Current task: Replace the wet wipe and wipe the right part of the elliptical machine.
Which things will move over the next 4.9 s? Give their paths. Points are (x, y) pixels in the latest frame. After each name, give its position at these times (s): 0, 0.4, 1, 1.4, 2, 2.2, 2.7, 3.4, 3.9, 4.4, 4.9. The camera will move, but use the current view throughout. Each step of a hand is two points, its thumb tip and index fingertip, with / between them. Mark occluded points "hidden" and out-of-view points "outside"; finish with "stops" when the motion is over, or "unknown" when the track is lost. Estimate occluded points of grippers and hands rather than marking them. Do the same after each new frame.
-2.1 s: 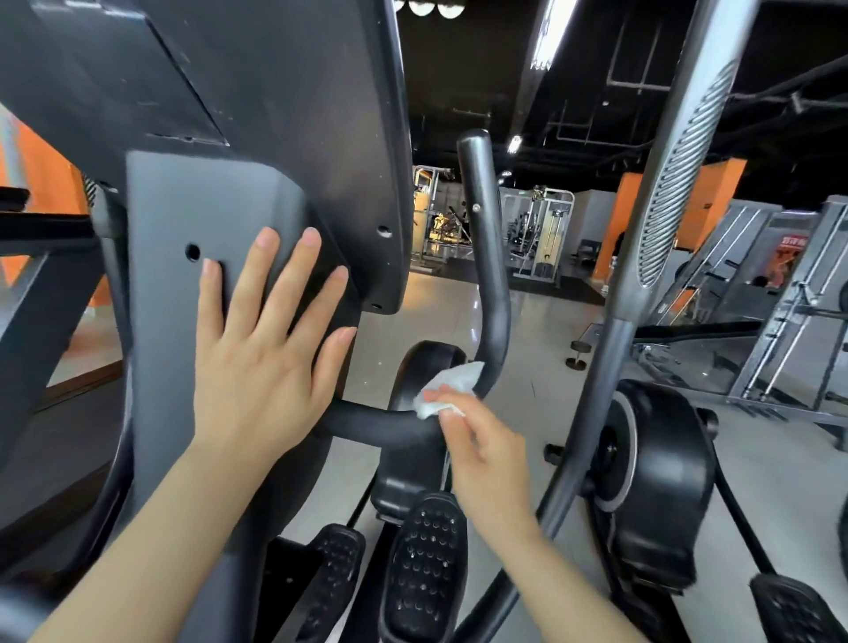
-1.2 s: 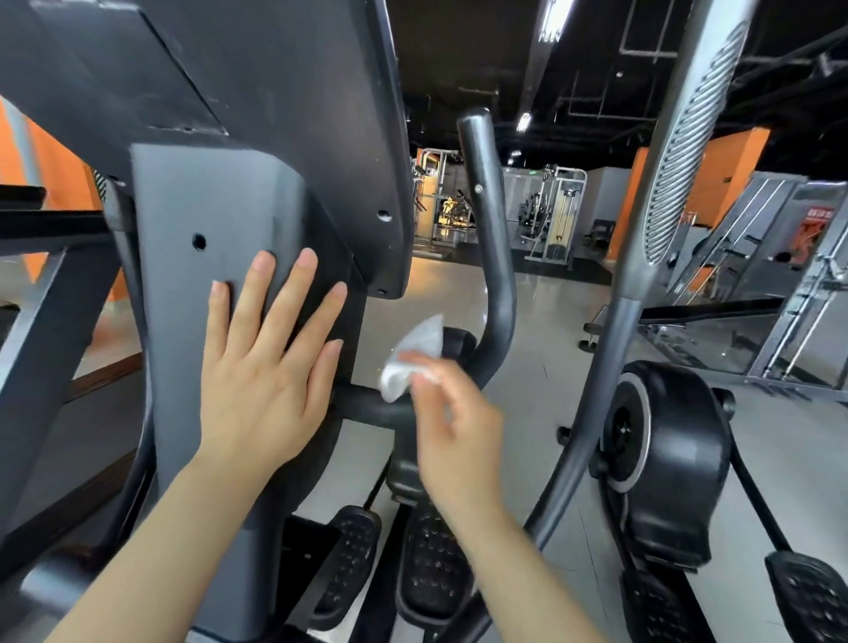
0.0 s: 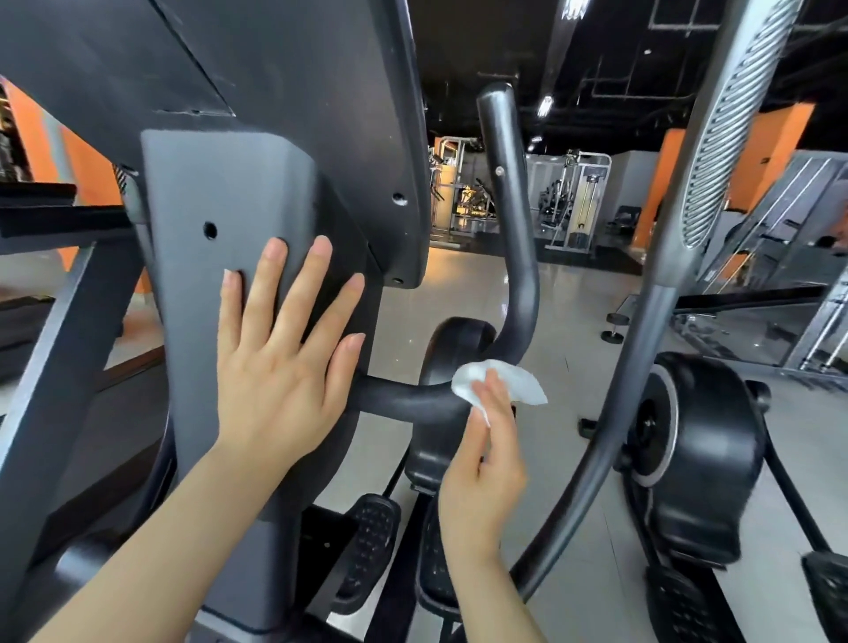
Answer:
white wet wipe: (496, 384) (375, 387) (601, 316) (708, 76) outside outside outside outside outside (669, 125) outside
left hand: (346, 318)/(344, 270) (341, 324)/(349, 272) (449, 374)/(455, 318) (633, 187)/(625, 128) (617, 26)/outside (619, 36)/outside (617, 35)/outside outside outside outside outside
right hand: (479, 413)/(475, 381) (369, 432)/(352, 413) (631, 341)/(599, 326) (705, 137)/(685, 143) outside outside outside outside outside (672, 140)/(677, 140) outside

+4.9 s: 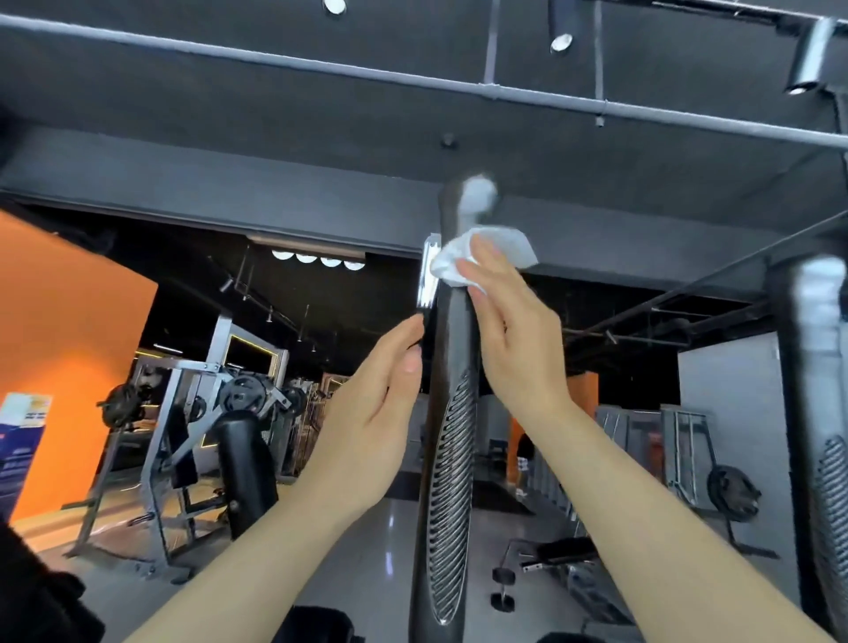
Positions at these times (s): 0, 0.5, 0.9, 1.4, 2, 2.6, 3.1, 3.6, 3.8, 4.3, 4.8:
white wet wipe: (482, 253) (530, 284) (457, 414) (459, 534) outside outside outside outside outside hidden hidden
left hand: (419, 349)/(431, 310) (440, 352)/(458, 319) (397, 476)/(415, 435) outside/(380, 630) outside outside outside unknown
right hand: (474, 290)/(460, 265) (516, 318)/(500, 291) (460, 450)/(431, 423) (472, 573)/(452, 547) outside outside outside outside outside unknown

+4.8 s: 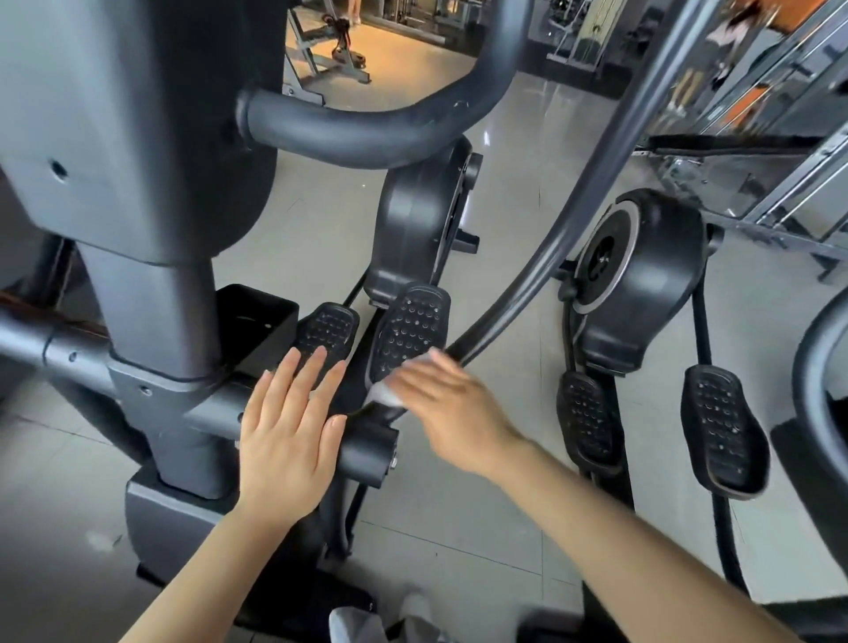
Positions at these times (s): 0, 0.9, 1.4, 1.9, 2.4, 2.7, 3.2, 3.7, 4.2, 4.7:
white wet wipe: (396, 383) (475, 331) (448, 348) (649, 68) outside outside hidden outside outside (610, 151)
left hand: (333, 402)/(330, 359) (329, 408)/(325, 367) (414, 402)/(418, 356) (623, 199)/(609, 140) outside outside outside outside outside (572, 200)/(579, 156)
right hand: (426, 401)/(389, 384) (500, 348)/(468, 331) (453, 363)/(441, 343) (661, 87)/(671, 44) outside outside unknown

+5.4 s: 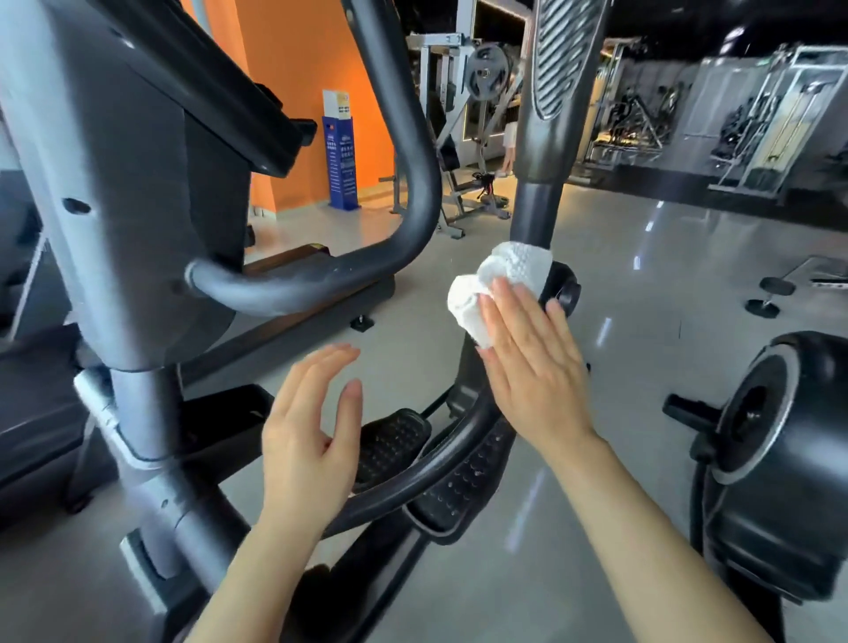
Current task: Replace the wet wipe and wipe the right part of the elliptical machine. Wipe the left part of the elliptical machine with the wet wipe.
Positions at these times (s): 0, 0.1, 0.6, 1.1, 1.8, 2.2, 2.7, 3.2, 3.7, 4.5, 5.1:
white wet wipe: (497, 286) (480, 350) (380, 229) (246, 293) (587, 499) (645, 449) (550, 364) (469, 336) (471, 309) (571, 308) (597, 221)
left hand: (351, 381)/(359, 354) (332, 378)/(339, 350) (264, 343)/(194, 275) (200, 378)/(163, 315) (578, 476)/(581, 477) (635, 448)/(623, 436) (528, 364)/(537, 383) (453, 343)/(473, 354) (472, 324)/(480, 327) (585, 309)/(595, 320) (591, 239)/(582, 219)
right hand: (500, 330)/(497, 289) (505, 372)/(478, 344) (376, 258)/(371, 236) (262, 313)/(238, 305) (598, 484)/(604, 466) (648, 404)/(654, 418) (540, 330)/(544, 330) (453, 314)/(455, 316) (448, 295)/(453, 296) (538, 276)/(541, 284) (619, 205)/(593, 230)

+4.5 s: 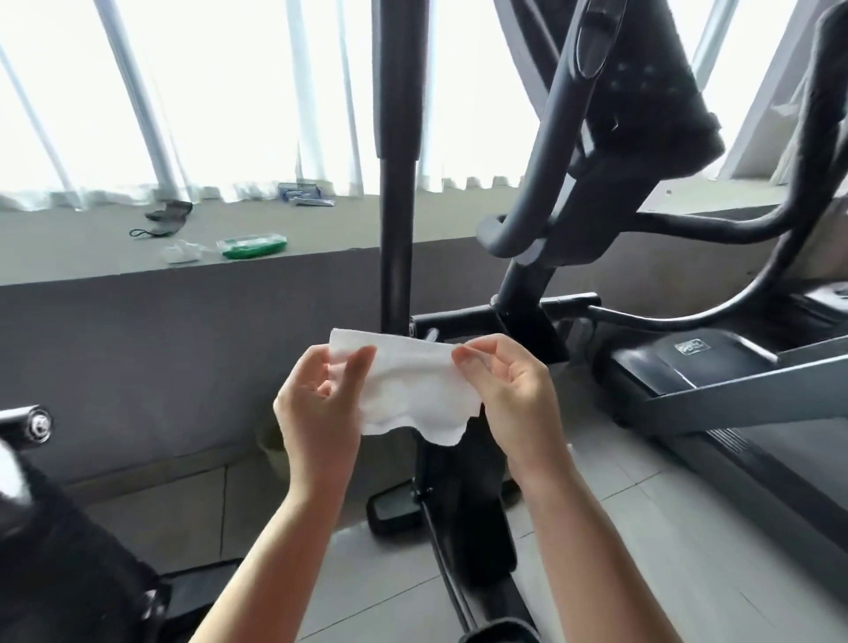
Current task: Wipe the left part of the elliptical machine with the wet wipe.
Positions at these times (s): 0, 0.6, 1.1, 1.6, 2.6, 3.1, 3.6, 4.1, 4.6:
white wet wipe: (404, 384) (408, 271) outside outside outside outside outside outside (398, 190)
left hand: (372, 343)/(362, 369) (420, 315)/(420, 263) outside outside outside outside outside outside (300, 91)/(322, 73)
right hand: (453, 345)/(452, 363) (400, 267)/(393, 260) outside outside outside outside outside outside (383, 236)/(373, 192)

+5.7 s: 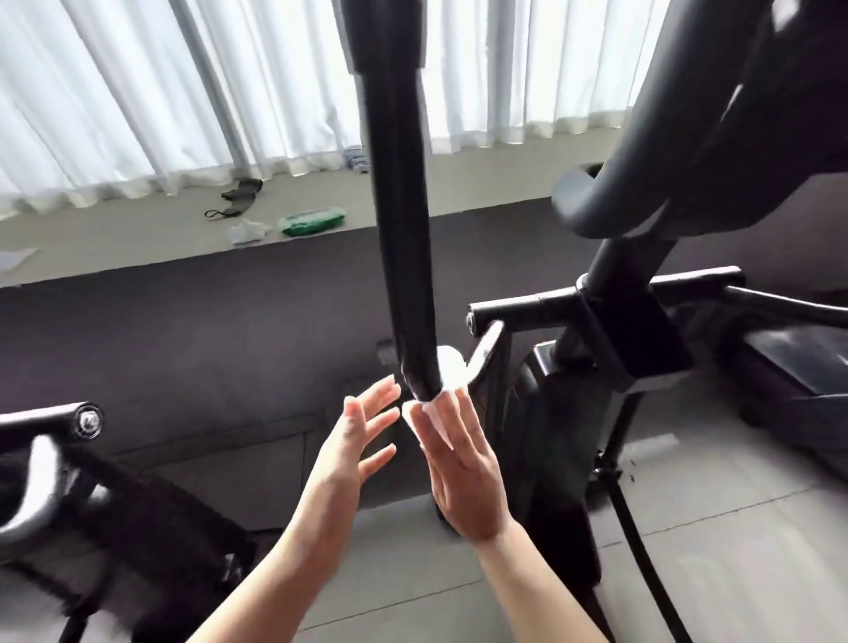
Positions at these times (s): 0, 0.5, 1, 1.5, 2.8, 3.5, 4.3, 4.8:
white wet wipe: (447, 375) (493, 377) (472, 359) (522, 366) outside outside (610, 283) (673, 139)
left hand: (354, 397)/(397, 375) (393, 413)/(427, 394) (403, 412)/(427, 393) (459, 408)/(462, 381) (530, 115)/(596, 51) (490, 224)/(545, 210) (560, 208)/(587, 88) (652, 197)/(657, 121)
right hand: (428, 425)/(421, 394) (495, 382)/(478, 387) (472, 368)/(449, 381) (515, 358)/(511, 338) outside outside (587, 321)/(589, 268) (649, 163)/(626, 150)

